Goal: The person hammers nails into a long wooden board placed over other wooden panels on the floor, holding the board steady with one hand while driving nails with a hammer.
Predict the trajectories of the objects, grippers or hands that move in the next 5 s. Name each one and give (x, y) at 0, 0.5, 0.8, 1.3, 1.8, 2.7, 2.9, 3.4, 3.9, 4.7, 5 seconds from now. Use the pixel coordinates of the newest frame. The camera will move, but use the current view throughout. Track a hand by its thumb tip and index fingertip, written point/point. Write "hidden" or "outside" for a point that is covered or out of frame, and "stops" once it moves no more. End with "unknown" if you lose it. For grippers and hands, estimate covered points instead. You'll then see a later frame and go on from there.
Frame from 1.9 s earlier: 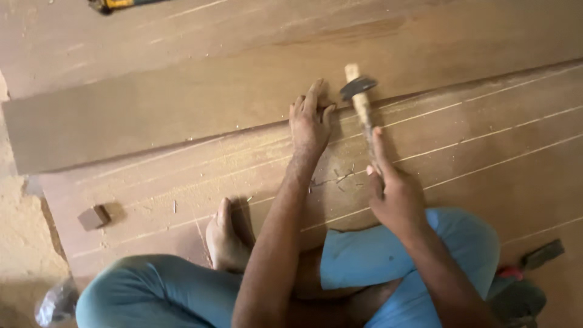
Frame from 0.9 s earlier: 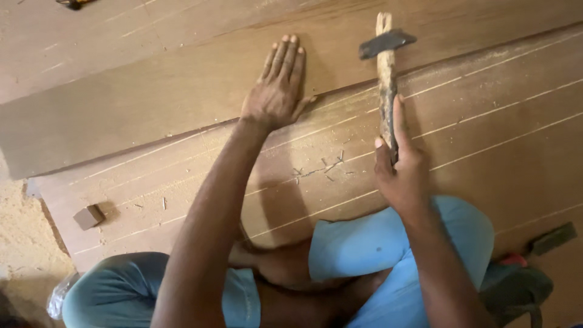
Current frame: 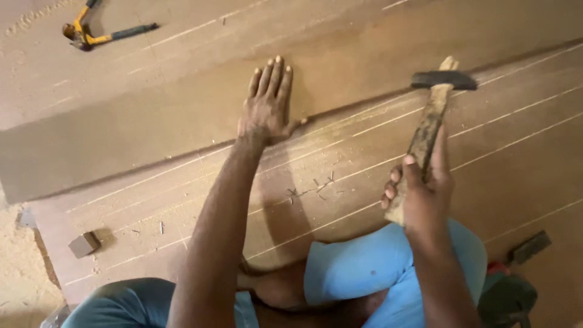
wooden-handled hammer: (427, 132) (429, 116) (423, 116) (565, 161) (515, 192) (490, 180) (492, 176) (493, 178) (497, 181) outside (553, 193)
left hand: (306, 118)/(284, 66) (307, 110)/(289, 55) (297, 111)/(283, 60) (310, 106)/(289, 54) (313, 102)/(301, 49) (313, 99)/(305, 46) (315, 100)/(306, 46) (314, 101)/(305, 49) (314, 102)/(305, 49) (308, 110)/(294, 66) (303, 109)/(293, 67)
right hand: (405, 158)/(443, 123) (401, 153)/(438, 123) (399, 154)/(435, 120) (545, 165)/(540, 167) (479, 207)/(507, 196) (473, 200)/(494, 191) (472, 200)/(495, 190) (471, 202)/(494, 193) (480, 202)/(495, 193) (573, 201)/(566, 208) (559, 191)/(555, 206)

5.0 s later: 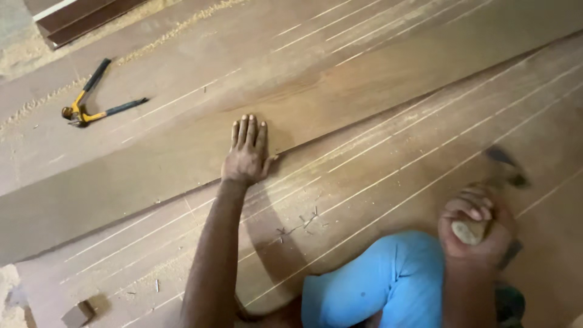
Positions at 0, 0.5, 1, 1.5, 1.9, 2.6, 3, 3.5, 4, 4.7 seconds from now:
wooden-handled hammer: (487, 196) (424, 181) (429, 180) (433, 171) (427, 169) (403, 156) (319, 167) (290, 165) (285, 167) (356, 167)
left hand: (274, 157)/(261, 123) (274, 154)/(262, 118) (274, 154)/(262, 118) (275, 154)/(261, 121) (272, 156)/(258, 123) (273, 159)/(257, 124) (277, 160)/(245, 121) (272, 163)/(245, 124) (272, 162)/(238, 119) (274, 160)/(242, 117)
right hand: (491, 194)/(492, 206) (400, 178)/(397, 191) (401, 174)/(398, 188) (398, 175)/(397, 186) (395, 174)/(394, 186) (380, 176)/(382, 167) (325, 203)/(333, 167) (304, 201)/(301, 164) (305, 192)/(305, 156) (314, 186)/(320, 152)

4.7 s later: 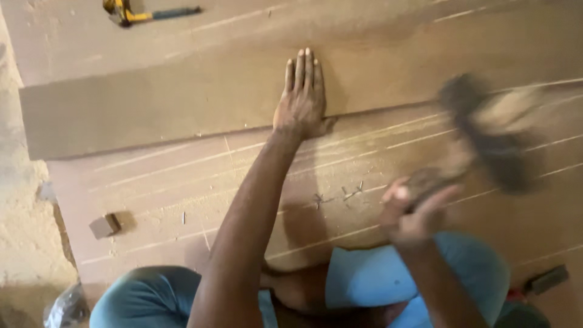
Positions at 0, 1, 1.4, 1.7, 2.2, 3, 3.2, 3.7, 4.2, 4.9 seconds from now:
wooden-handled hammer: (451, 164) (390, 145) (362, 138) (418, 132) (464, 134) (473, 141) (470, 140) (468, 135) (460, 134) (411, 132)
left hand: (335, 124)/(313, 65) (331, 131)/(308, 75) (337, 131)/(311, 72) (329, 136)/(314, 83) (355, 213)/(358, 197) (324, 204)/(326, 200) (334, 205)/(329, 200) (343, 189)/(344, 184) (382, 115)/(388, 113) (382, 115)/(384, 88)
right hand: (387, 170)/(410, 135) (374, 184)/(382, 154) (370, 175)/(380, 134) (408, 164)/(436, 128) (438, 159)/(483, 125) (448, 158)/(495, 128) (445, 158)/(493, 128) (442, 158)/(486, 125) (434, 155)/(478, 122) (402, 175)/(426, 135)

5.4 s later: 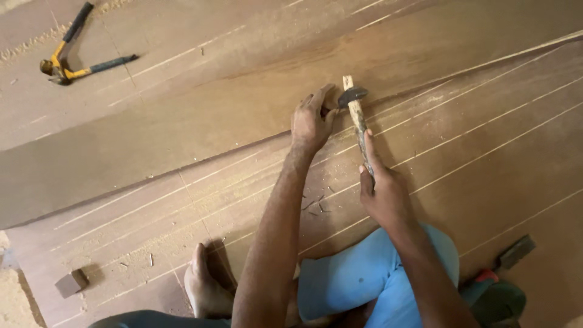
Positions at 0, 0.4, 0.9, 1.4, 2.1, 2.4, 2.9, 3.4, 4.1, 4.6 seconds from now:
wooden-handled hammer: (360, 129) (360, 126) (404, 137) (410, 141) (379, 113) (353, 132) (384, 121) (432, 110) (423, 123) (388, 134)
left hand: (336, 111)/(331, 83) (332, 112)/(329, 80) (334, 129)/(336, 87) (328, 119)/(333, 86) (327, 123)/(305, 72) (326, 122)/(305, 70) (331, 119)/(307, 67) (331, 117)/(309, 64) (335, 124)/(312, 75) (329, 127)/(308, 76)
right hand: (360, 169)/(372, 129) (358, 169)/(368, 128) (389, 168)/(412, 136) (396, 166)/(424, 133) (377, 167)/(396, 127) (363, 168)/(370, 128) (382, 164)/(392, 128) (408, 164)/(438, 132) (405, 156)/(447, 119) (380, 170)/(395, 128)

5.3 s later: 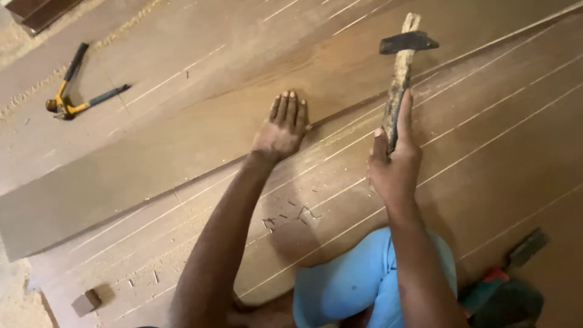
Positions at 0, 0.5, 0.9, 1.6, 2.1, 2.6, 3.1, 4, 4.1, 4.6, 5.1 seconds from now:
wooden-handled hammer: (396, 98) (410, 94) (409, 99) (402, 108) (416, 96) (441, 99) (394, 101) (443, 137) (449, 151) (452, 153) (455, 140)
left hand: (308, 126)/(300, 99) (291, 159)/(294, 144) (302, 240)/(311, 215) (286, 207)/(292, 195) (342, 126)/(346, 119) (365, 84)/(372, 76) (365, 87)/(364, 72) (367, 92)/(366, 55) (364, 93)/(367, 57) (370, 93)/(358, 53) (370, 92)/(356, 53)
right hand: (379, 130)/(413, 89) (388, 128)/(426, 89) (388, 132)/(425, 89) (383, 131)/(421, 91) (392, 123)/(433, 88) (411, 129)/(457, 89) (397, 143)/(406, 99) (432, 162)/(457, 125) (436, 170)/(461, 136) (439, 171)/(465, 138) (440, 165)/(469, 132)

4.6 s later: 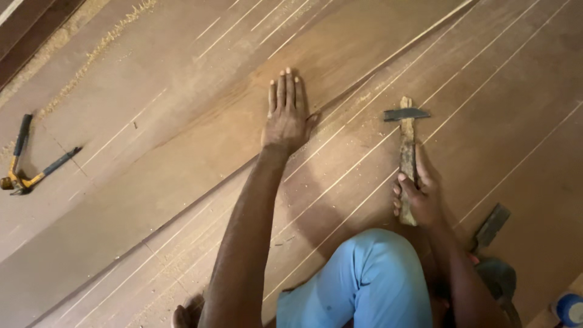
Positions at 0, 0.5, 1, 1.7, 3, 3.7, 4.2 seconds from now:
wooden-handled hammer: (408, 157) (406, 145) (388, 143) (379, 143) (343, 141) (364, 104) (363, 124)
left hand: (319, 112)/(299, 77) (320, 111)/(297, 77) (322, 109)/(300, 78) (322, 109)/(304, 77) (319, 110)/(303, 77) (321, 110)/(293, 76) (308, 116)/(296, 79)
right hand: (399, 177)/(418, 140) (397, 172)/(418, 134) (386, 174)/(397, 131) (380, 135)/(376, 140) (334, 134)/(339, 128) (364, 147)/(382, 96) (367, 163)/(371, 116)

